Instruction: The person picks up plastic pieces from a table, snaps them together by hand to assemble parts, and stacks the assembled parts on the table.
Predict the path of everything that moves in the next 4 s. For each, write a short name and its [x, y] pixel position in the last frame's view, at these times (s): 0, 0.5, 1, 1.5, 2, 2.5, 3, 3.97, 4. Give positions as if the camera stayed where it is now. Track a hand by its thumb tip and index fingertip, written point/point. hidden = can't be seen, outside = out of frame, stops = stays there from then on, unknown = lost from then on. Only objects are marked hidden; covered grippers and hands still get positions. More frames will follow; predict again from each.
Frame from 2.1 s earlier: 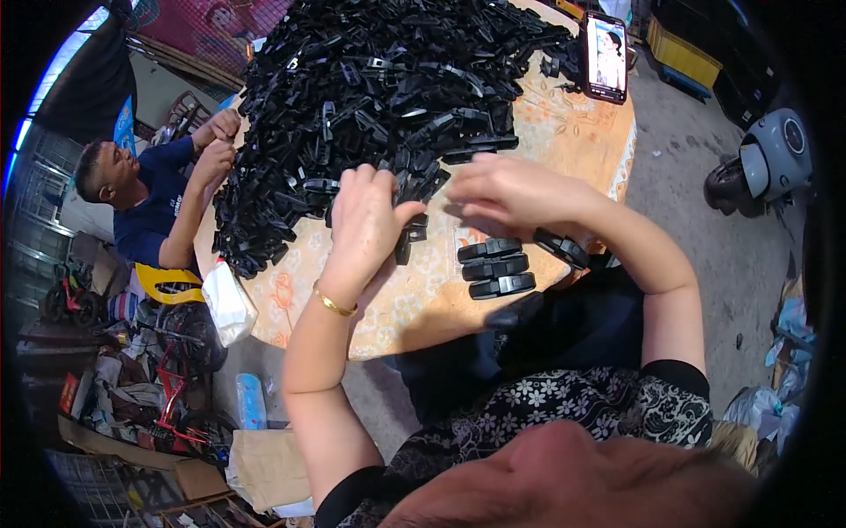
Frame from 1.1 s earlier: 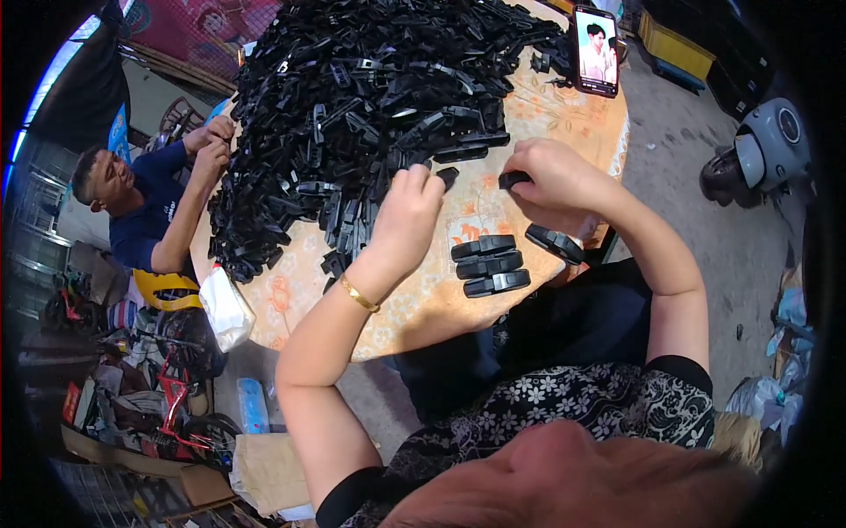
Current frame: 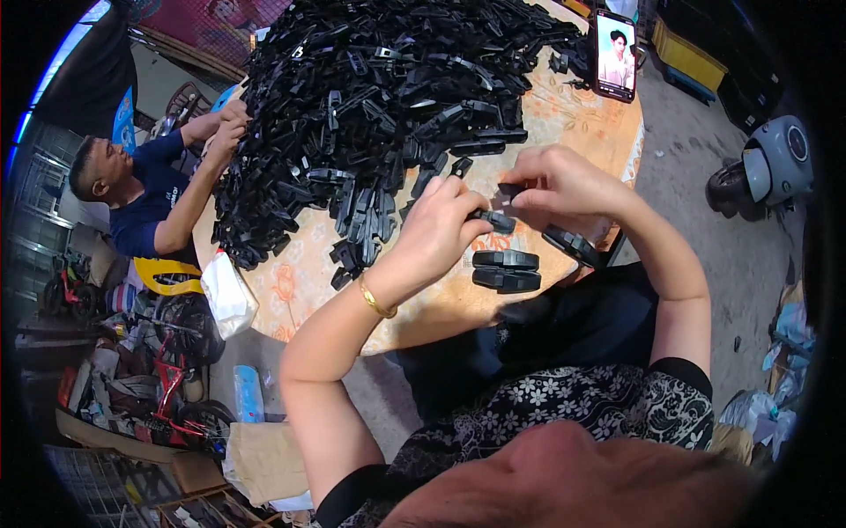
black plastic buckle body: [493, 220] [475, 217] [484, 223] [501, 289] stops
black plastic buckle body: hidden hidden hidden [438, 171] [494, 212] [481, 212] [489, 226] [510, 268] [510, 268]
small black plastic clip: [512, 189] [501, 203] hidden hidden hidden hidden hidden hidden hidden
small black plastic clip: [460, 168] [460, 168] [460, 168] [489, 173] [515, 179] [504, 201] hidden hidden hidden
left hand: [483, 226]/[482, 207] [470, 232]/[461, 218] [477, 235]/[468, 219] [425, 183]/[414, 174] [471, 218]/[466, 209] [470, 220]/[463, 209] [462, 237]/[454, 211] [456, 210]/[437, 169] [452, 211]/[437, 172]
right hand: [520, 210]/[509, 189] [515, 212]/[504, 194] [500, 227]/[489, 208] [470, 191]/[462, 180] [517, 197]/[515, 164] [512, 211]/[507, 192] [504, 230]/[497, 211] [506, 180]/[500, 163] [512, 180]/[508, 163]

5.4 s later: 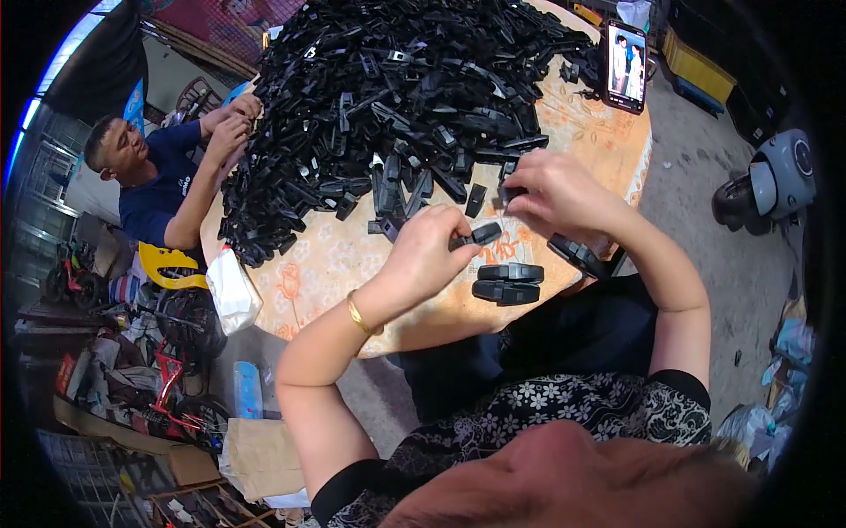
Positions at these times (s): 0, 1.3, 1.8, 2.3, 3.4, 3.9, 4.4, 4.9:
black plastic buckle body: [478, 236] [490, 243] [498, 266] stops
black plastic buckle body: hidden hidden hidden [464, 206] [485, 224] [500, 253] stops
black plastic buckle body: hidden hidden hidden hidden hidden [394, 177] [474, 209] [485, 219]
left hand: [470, 250]/[462, 234] [481, 252]/[469, 241] [459, 211]/[445, 189] [460, 223]/[450, 211] [480, 236]/[472, 223] [394, 182]/[385, 167] [464, 236]/[472, 227] [470, 232]/[468, 216]
right hand: [519, 209]/[514, 189] [506, 254]/[501, 236] [499, 217]/[507, 202] [531, 224]/[503, 215] [506, 231]/[504, 217] [516, 190]/[503, 176] [513, 195]/[502, 189] [524, 207]/[518, 184]

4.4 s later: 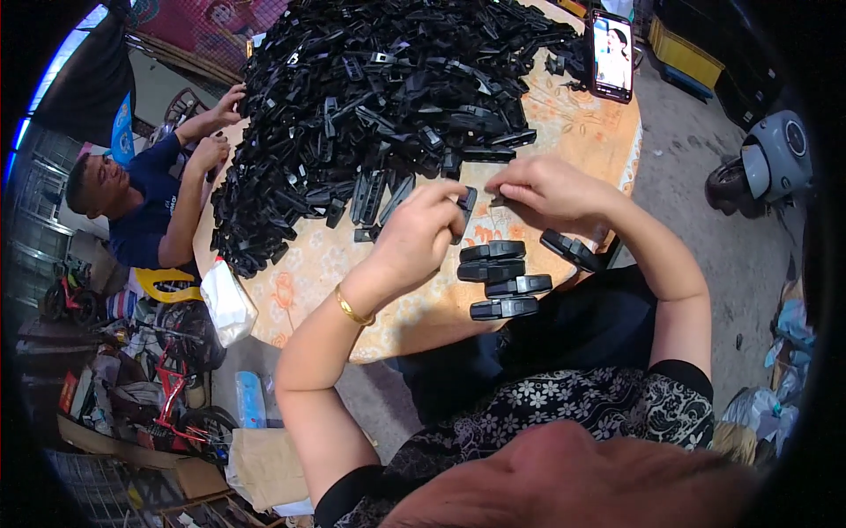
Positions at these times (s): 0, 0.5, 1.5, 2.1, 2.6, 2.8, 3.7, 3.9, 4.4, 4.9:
black plastic buckle body: [464, 209] [476, 218] [480, 230] [498, 284] [498, 284] [498, 284] [498, 284] [498, 284] [498, 284] hidden
black plastic buckle body: hidden hidden hidden [399, 196] [407, 167] [440, 206] [466, 224] [472, 225] [489, 288] [489, 288]
left hand: [456, 236]/[464, 227] [461, 232]/[458, 216] [460, 249]/[455, 226] [391, 209]/[376, 195] [413, 186]/[396, 168] [450, 212]/[444, 184] [461, 240]/[447, 230] [466, 239]/[451, 226] [389, 210]/[369, 190] [454, 234]/[460, 217]
right hand: [503, 193]/[492, 187] [515, 204]/[508, 181] [492, 237]/[492, 216] [456, 263]/[426, 243] [469, 215]/[460, 204] [493, 219]/[477, 205] [500, 217]/[487, 200] [490, 232]/[478, 215] [496, 257]/[483, 247] [477, 162]/[461, 147]

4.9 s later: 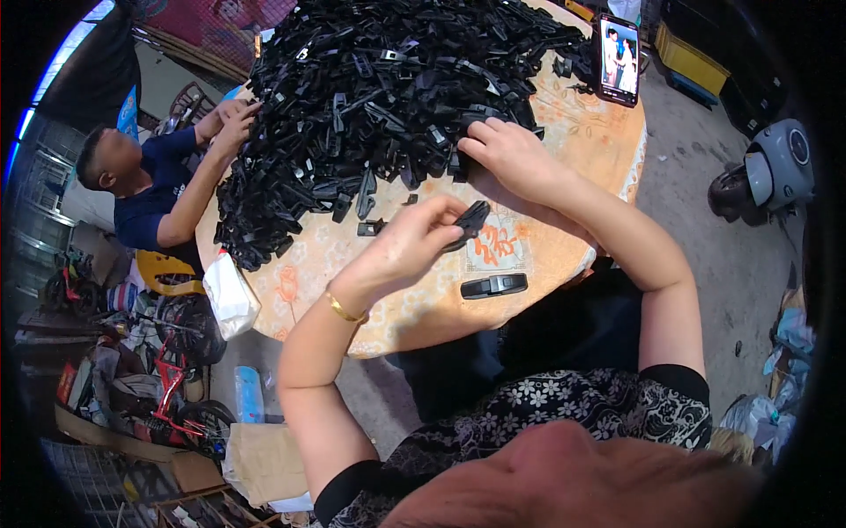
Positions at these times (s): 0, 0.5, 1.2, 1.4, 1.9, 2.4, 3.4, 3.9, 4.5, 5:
black plastic buckle body: [467, 224] [471, 227] [491, 233] [497, 234] [488, 237] [484, 230] [484, 233] [481, 232] [499, 263] [499, 263]
left hand: [459, 232]/[465, 215] [406, 266]/[400, 216] [478, 226]/[483, 216] [482, 234]/[484, 222] [480, 251]/[482, 232] [476, 245]/[465, 228] [474, 246]/[467, 231] [474, 249]/[465, 232] [465, 214]/[453, 198] [453, 200]/[446, 191]
right hand: [483, 161]/[467, 146] [479, 168]/[465, 150] [482, 172]/[479, 160] [468, 195]/[465, 180] [496, 186]/[490, 175] [505, 194]/[495, 175] [514, 223]/[503, 208] [517, 231]/[503, 214] [503, 219]/[503, 202] [513, 215]/[502, 200]

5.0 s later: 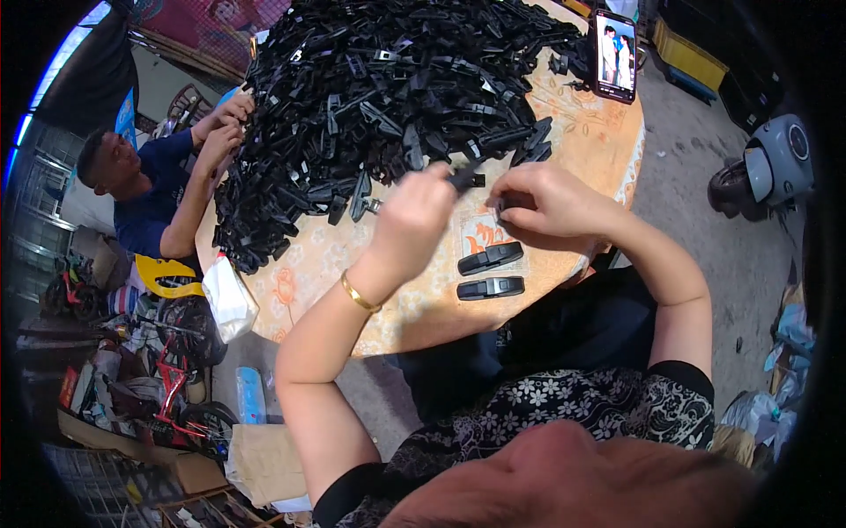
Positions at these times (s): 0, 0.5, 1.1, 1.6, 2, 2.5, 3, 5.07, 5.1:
black plastic buckle body: [461, 177] [480, 224] [486, 220] [486, 223] [506, 283] stops
black plastic buckle body: hidden hidden hidden hidden hidden hidden [491, 215] [494, 265] [494, 265]
small black plastic clip: hidden [467, 180] [467, 180] [467, 180] [468, 179] [495, 204] [509, 181] hidden hidden
left hand: [449, 201]/[442, 192] [476, 234]/[473, 220] [472, 233]/[466, 225] [477, 236]/[473, 226] [448, 184]/[430, 165] [405, 161]/[403, 136] [465, 207]/[460, 208] [379, 191]/[357, 186] [367, 186]/[345, 184]
right hand: [509, 214]/[498, 200] [509, 209]/[498, 184] [506, 228]/[494, 208] [509, 233]/[500, 215] [483, 200]/[475, 182] [494, 216]/[483, 199] [514, 197]/[510, 175] [477, 250]/[469, 236] [468, 245]/[458, 231]

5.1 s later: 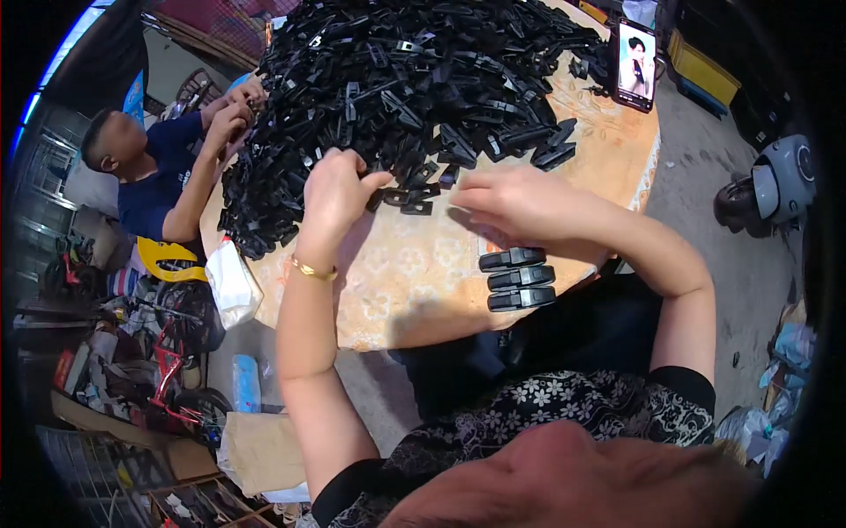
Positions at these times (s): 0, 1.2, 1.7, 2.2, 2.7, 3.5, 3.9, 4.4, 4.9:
black plastic buckle body: hidden [476, 231] [472, 225] [480, 223] [500, 250] stops
black plastic buckle body: hidden hidden hidden hidden hidden hidden [470, 194] [469, 219] [471, 217]
small black plastic clip: hidden [529, 205] [511, 228] [506, 219] hidden hidden hidden hidden hidden
small black plastic clip: hidden [500, 187] [500, 187] [500, 187] [500, 187] [507, 207] [518, 167] [510, 218] [501, 208]
left hand: [382, 176]/[359, 174] [465, 250]/[453, 232] [463, 221]/[470, 200] [467, 233]/[461, 219] [484, 236]/[472, 223] [394, 120]/[403, 107] [471, 208]/[474, 181] [462, 206]/[473, 190] [468, 231]/[460, 214]
right hand: [483, 241]/[474, 227] [540, 220]/[528, 199] [524, 239]/[513, 221] [525, 228]/[509, 209] [516, 244]/[506, 229] [521, 216]/[509, 202] [523, 181]/[517, 160] [522, 230]/[514, 213] [517, 217]/[508, 199]

